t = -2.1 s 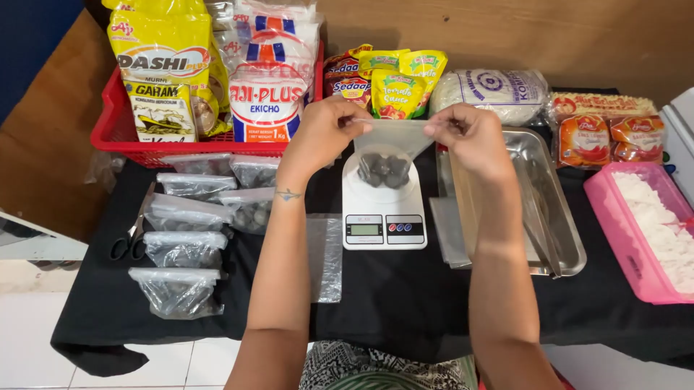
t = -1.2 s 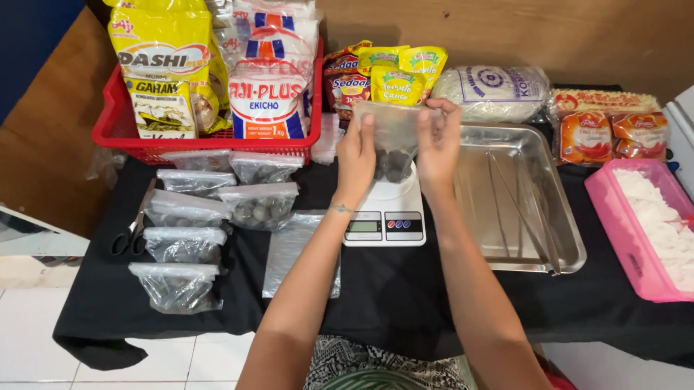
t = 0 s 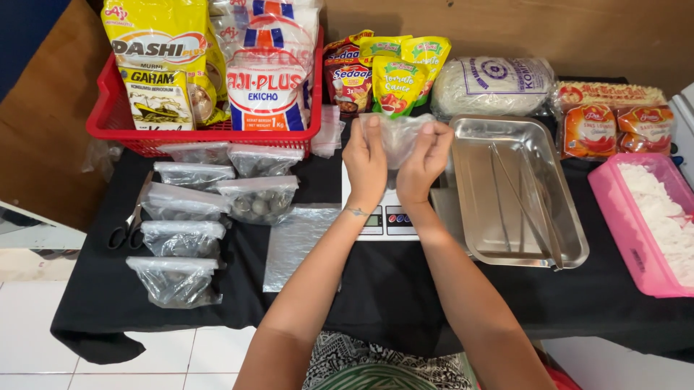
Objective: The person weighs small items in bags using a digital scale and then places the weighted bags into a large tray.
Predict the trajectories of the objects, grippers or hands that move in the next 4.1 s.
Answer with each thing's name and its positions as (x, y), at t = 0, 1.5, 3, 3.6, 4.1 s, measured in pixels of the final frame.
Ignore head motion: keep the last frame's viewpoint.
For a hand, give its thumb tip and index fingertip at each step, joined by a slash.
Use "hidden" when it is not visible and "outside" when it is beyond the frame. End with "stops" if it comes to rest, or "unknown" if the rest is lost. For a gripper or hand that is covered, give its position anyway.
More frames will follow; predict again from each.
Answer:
clear plastic bag of dark balls: (397, 143) (394, 162) (389, 155) stops
left hand: (373, 121)/(376, 135) (368, 115)/(356, 114) (379, 137)/(374, 110) (378, 129)/(371, 103) (370, 121)/(371, 104)
right hand: (431, 129)/(426, 127) (443, 113)/(450, 118) (411, 129)/(418, 107) (422, 124)/(432, 101) (422, 121)/(428, 107)

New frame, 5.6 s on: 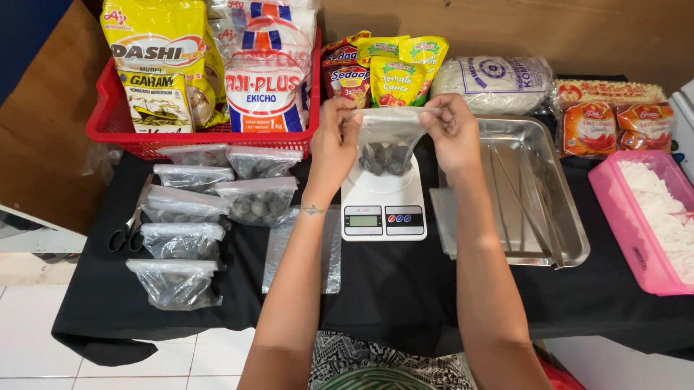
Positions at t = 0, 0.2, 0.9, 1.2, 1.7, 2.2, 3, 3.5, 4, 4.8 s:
left hand: (357, 116)/(351, 107) (353, 119)/(356, 118) (367, 125)/(365, 111) (367, 126)/(367, 114) (364, 124)/(365, 119) (365, 123)/(364, 123) (352, 116)/(345, 112) (366, 131)/(365, 114) (365, 132)/(365, 120) (360, 121)/(354, 131)
right hand: (425, 110)/(431, 102) (430, 109)/(437, 107) (410, 125)/(414, 111) (412, 124)/(414, 111) (412, 123)/(412, 116) (414, 122)/(413, 118) (426, 112)/(432, 108) (401, 130)/(411, 108) (404, 127)/(406, 118) (409, 114)/(407, 126)

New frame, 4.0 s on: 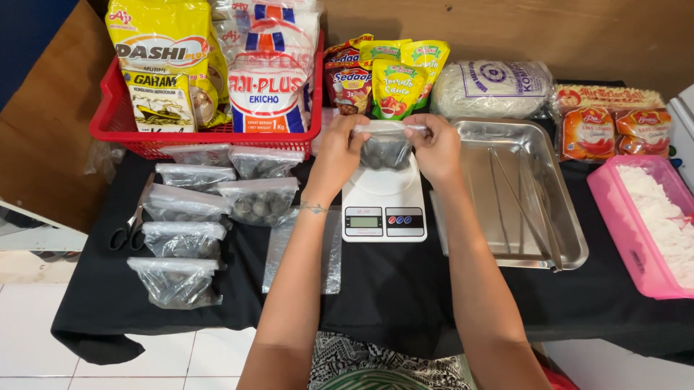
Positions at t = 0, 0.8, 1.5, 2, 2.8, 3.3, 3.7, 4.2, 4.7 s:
clear plastic bag of dark balls: (386, 146) (381, 145) (386, 152) (380, 148) (383, 157) (385, 158) (373, 163) (265, 240) (266, 232)
left hand: (367, 135)/(367, 122) (362, 123)/(356, 133) (365, 125)/(363, 142) (376, 131)/(369, 152) (361, 125)/(358, 151) (362, 139)/(365, 141) (353, 136)/(349, 140) (229, 217)/(230, 223) (222, 210)/(220, 216)
right hand: (405, 129)/(408, 121) (410, 117)/(408, 129) (415, 125)/(404, 133) (395, 132)/(391, 133) (418, 130)/(407, 128) (405, 136)/(408, 133) (400, 145)/(398, 152) (287, 218)/(294, 229) (290, 212)/(290, 223)

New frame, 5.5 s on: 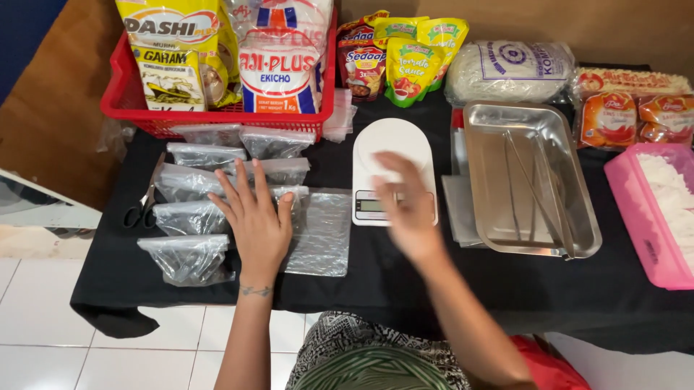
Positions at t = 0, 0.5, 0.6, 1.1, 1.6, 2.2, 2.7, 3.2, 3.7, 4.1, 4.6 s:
clear plastic bag of dark balls: (291, 210) (288, 209) (288, 209) (289, 210) (291, 209) (289, 209) (288, 211) (271, 214) (272, 212) (266, 217) (270, 219)
metal tongs: (539, 193) (528, 178) (527, 178) (589, 173) (620, 202) (601, 207) (606, 209) (615, 234) stops
left hand: (293, 193)/(257, 162) (274, 208)/(246, 176) (275, 209)/(250, 179) (275, 207)/(253, 179) (276, 207)/(257, 181) (272, 210)/(253, 182) (266, 210)/(248, 183) (189, 209)/(188, 190) (250, 204)/(254, 193) (248, 218)/(246, 199) (242, 212)/(242, 207)
right hand: (377, 178)/(378, 158) (520, 205)/(557, 172) (525, 208)/(559, 174) (574, 203)/(611, 181) (627, 253)/(626, 235) (605, 245)/(623, 227) (611, 250)/(619, 230) outside/(672, 217) (322, 190)/(316, 181) (288, 203)/(285, 188) (288, 206)/(289, 201)

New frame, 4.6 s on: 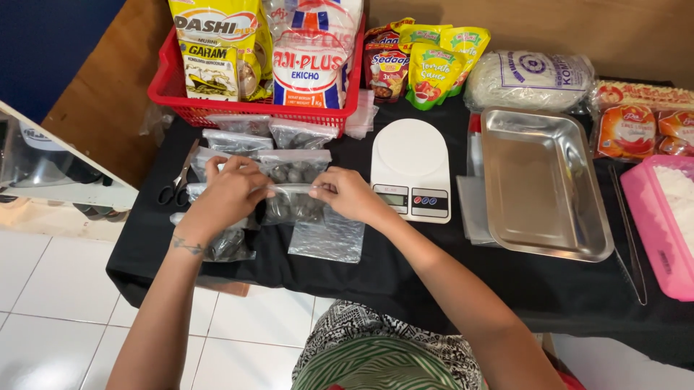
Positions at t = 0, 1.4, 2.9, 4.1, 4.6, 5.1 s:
clear plastic bag of dark balls: (293, 204) (482, 128) (572, 147) (560, 146) stops
left hand: (268, 196)/(268, 192) (469, 113)/(455, 122) (581, 115)/(602, 108) (571, 119)/(582, 109) (556, 98)/(580, 79) (506, 60)/(529, 57)
right hand: (311, 193)/(312, 188) (515, 111)/(514, 112) (604, 148)/(605, 150) (585, 153)/(593, 147) (614, 141)/(623, 136) outside

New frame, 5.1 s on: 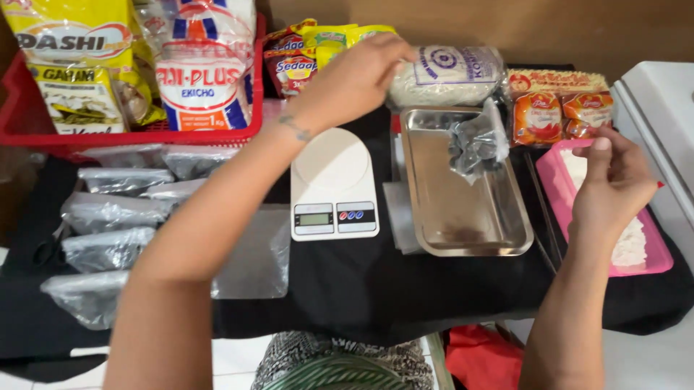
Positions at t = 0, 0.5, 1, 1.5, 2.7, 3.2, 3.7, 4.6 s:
clear plastic bag of dark balls: (173, 195) (173, 195) (173, 195) (195, 208) (195, 210) (196, 206) (198, 210) (201, 214)
left hand: (393, 70)/(416, 65) (207, 95)/(225, 83) (174, 182)/(176, 160) (175, 207)/(173, 174) (177, 205)/(181, 203) (165, 186)/(173, 179) (176, 219)/(180, 202) (173, 203)/(175, 201)
right hand: (605, 140)/(599, 130) (503, 146)/(502, 134) (294, 177)/(291, 167) (218, 202)/(215, 181) (204, 194)/(200, 184) (223, 176)/(208, 179) (210, 208)/(213, 190) (212, 203)/(227, 203)

